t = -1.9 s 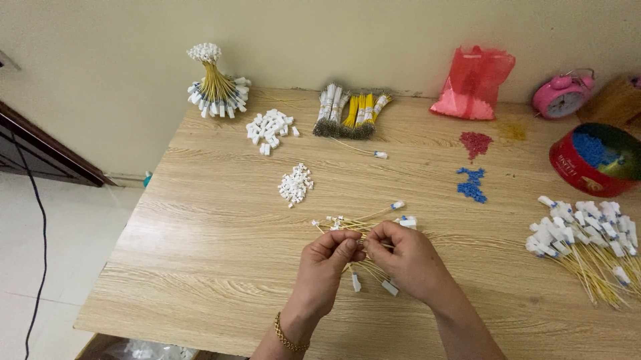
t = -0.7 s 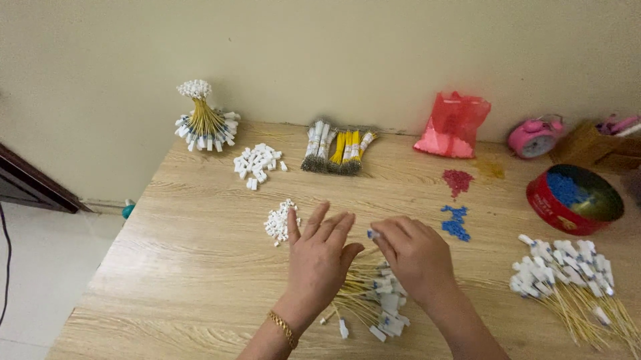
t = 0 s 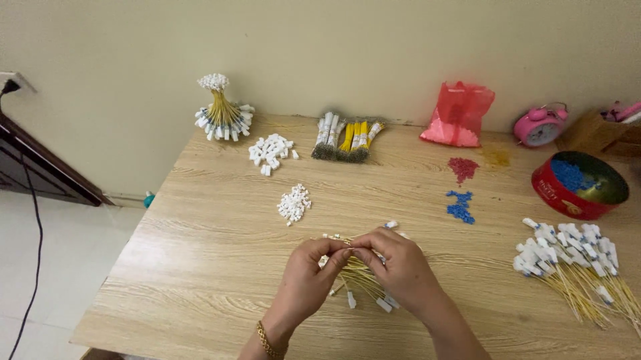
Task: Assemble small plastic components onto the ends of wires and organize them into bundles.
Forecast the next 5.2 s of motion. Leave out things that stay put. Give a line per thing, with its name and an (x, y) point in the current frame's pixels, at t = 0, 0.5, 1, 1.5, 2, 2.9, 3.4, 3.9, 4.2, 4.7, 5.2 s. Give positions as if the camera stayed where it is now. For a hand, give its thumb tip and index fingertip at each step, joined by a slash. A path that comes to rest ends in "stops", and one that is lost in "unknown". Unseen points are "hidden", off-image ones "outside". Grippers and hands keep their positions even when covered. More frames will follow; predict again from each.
pale wire with white and blue plug: (369, 252) (365, 248) (361, 250) (365, 249) (371, 250) (375, 262) (375, 261) (378, 259) stops
small white connector: hidden hidden hidden (284, 225) (306, 233) (346, 259) (347, 259) (350, 257) stops
left hand: (348, 253)/(349, 252) (341, 249)/(347, 249) (340, 248)/(342, 248) (289, 229)/(282, 222) (303, 236)/(301, 234) (342, 261)/(346, 253) (344, 262)/(349, 254) stops
right hand: (356, 254)/(356, 242) (359, 252)/(358, 248) (357, 254)/(355, 248) (355, 250)/(357, 251) (360, 252)/(359, 257) (363, 263)/(367, 266) (363, 262)/(367, 265) (363, 258)/(367, 262) (367, 256)/(368, 260) (368, 256)/(373, 255) (363, 259)/(363, 264)

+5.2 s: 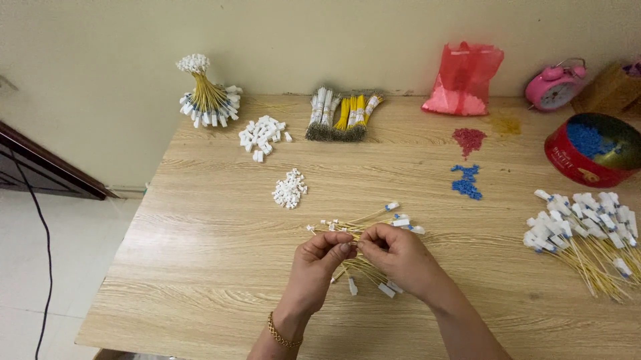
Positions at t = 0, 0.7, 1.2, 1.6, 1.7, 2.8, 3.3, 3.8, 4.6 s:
bundle of yellow wires with connectors on both ends: (363, 254) (363, 254) (363, 254) (374, 249) (375, 249) hidden (190, 228) stops
bundle of yellow wires with white and blue plugs: (583, 238) (583, 238) (583, 238) (583, 238) (583, 238) (617, 243) (537, 268) (405, 233) (388, 218)
pale wire with white and blue plug: (379, 243) (377, 238) (376, 235) (389, 226) (390, 226) hidden hidden hidden hidden
left hand: (347, 246)/(351, 241) (347, 236)/(351, 232) (347, 235)/(350, 230) (354, 288)/(353, 219) (355, 290)/(357, 218) unknown
right hand: (361, 244)/(362, 249) (363, 238)/(361, 237) (363, 234)/(365, 237) (422, 232)/(421, 222) (426, 234)/(424, 224) (581, 280)/outside (518, 305)/(537, 283) (375, 262)/(406, 239) (451, 180)/(452, 173)

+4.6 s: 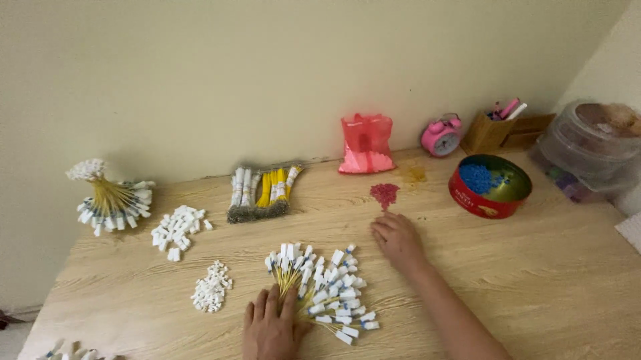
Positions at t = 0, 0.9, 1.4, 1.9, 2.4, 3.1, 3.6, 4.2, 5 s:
bundle of yellow wires with white and blue plugs: (316, 292) (321, 269) (311, 264) (301, 262) stops
yellow wire with white and blue plug: hidden hidden hidden hidden hidden (302, 348) (297, 339) (310, 345) (325, 335)
left hand: (311, 325)/(292, 284) (302, 290)/(300, 258) (297, 300)/(284, 258) (286, 351)/(284, 340) outside (298, 348)/(294, 319) (271, 358)/(271, 356) (277, 356)/(282, 347) (232, 290)/(228, 276)
right hand: (374, 234)/(374, 226) (399, 219)/(402, 217) (394, 227)/(395, 220) (321, 299)/(326, 283) (314, 270)/(314, 260) (320, 350)/(318, 336) (333, 332)/(331, 316) (296, 350)/(297, 347) (308, 342)/(309, 341)

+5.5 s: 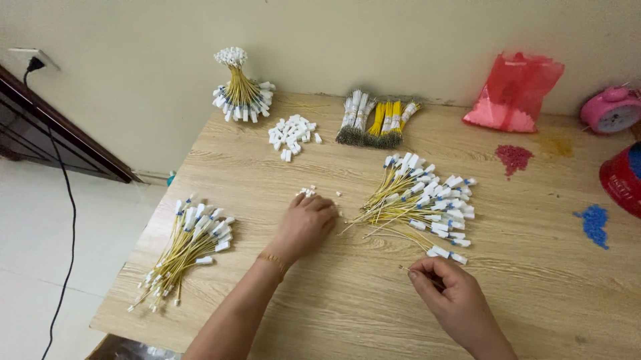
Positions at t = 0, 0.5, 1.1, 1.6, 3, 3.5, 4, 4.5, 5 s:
pile of small white connectors: (311, 200) (314, 208) (317, 219) stops
yellow wire with white and blue plug: (431, 276) (430, 274) (435, 284) (438, 294) (438, 293) (434, 292) (435, 296) (436, 302) (436, 302)
yellow wire with white and blue plug: hidden hidden hidden hidden hidden (414, 241) (416, 239) (430, 263) (440, 277)
small white connector: hidden hidden (376, 254) (395, 276) (399, 279) (394, 279) hidden hidden hidden
left hand: (337, 219)/(335, 211) (336, 191)/(339, 186) (371, 258)/(375, 253) (388, 278)/(392, 271) (394, 282)/(398, 276) (387, 281)/(392, 279) (377, 280)/(379, 275) (420, 276)/(423, 249) (409, 281)/(409, 278)
right hand: (414, 278)/(413, 274) (413, 273)/(412, 271) (409, 275)/(408, 277) (411, 284)/(413, 285) (409, 283)/(411, 286) (400, 282)/(401, 285) (418, 271)/(423, 272) (446, 273)/(456, 272) (482, 282)/(478, 286)

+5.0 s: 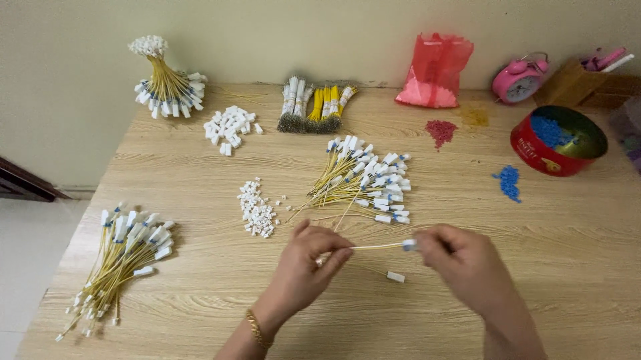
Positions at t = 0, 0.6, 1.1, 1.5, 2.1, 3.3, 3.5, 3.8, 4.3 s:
yellow wire with white and blue plug: (376, 246) (359, 256) (363, 252) (360, 252) (371, 245) (360, 258) stops
left hand: (349, 255)/(350, 252) (338, 260)/(341, 256) (331, 254)/(338, 251) (331, 249)/(333, 249) (280, 196)/(278, 198) (318, 247)/(326, 245) (319, 249)/(326, 245) (324, 251)/(330, 246) (330, 255)/(336, 251)
right hand: (414, 245)/(413, 249) (347, 258)/(347, 251) (352, 251)/(351, 254) (349, 254)/(349, 252) (357, 247)/(357, 249) (345, 259)/(348, 262) (344, 259)/(349, 262) (344, 260)/(349, 264) (342, 260)/(350, 257)

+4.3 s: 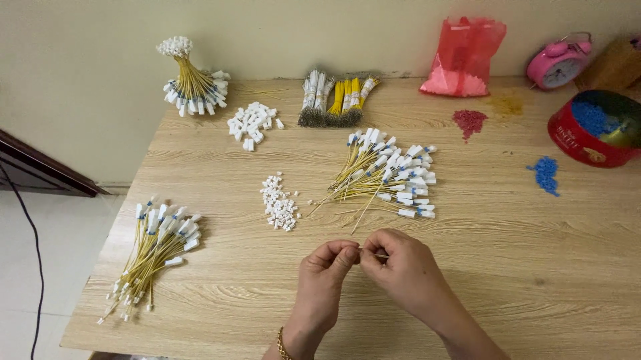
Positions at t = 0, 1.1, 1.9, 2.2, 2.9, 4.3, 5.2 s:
yellow wire with white and blue plug: (382, 255) (376, 270) (376, 270) (376, 270) (376, 270) (376, 270) hidden
yellow wire with white and blue plug: hidden (375, 224) (379, 246) (381, 245) (382, 245) (389, 239) (383, 247)
small white connector: hidden hidden hidden hidden hidden (315, 205) (353, 242)
left hand: (351, 250)/(356, 246) (376, 226)/(370, 207) (351, 247)/(353, 250) (349, 244)/(352, 244) (348, 245)/(352, 240) (310, 210)/(312, 209) (343, 244)/(349, 237)
right hand: (363, 255)/(371, 253) (387, 229)/(385, 216) (364, 247)/(366, 239) (366, 248)/(367, 243) (368, 247)/(366, 249) (371, 239)/(372, 243) (366, 249)/(371, 248)

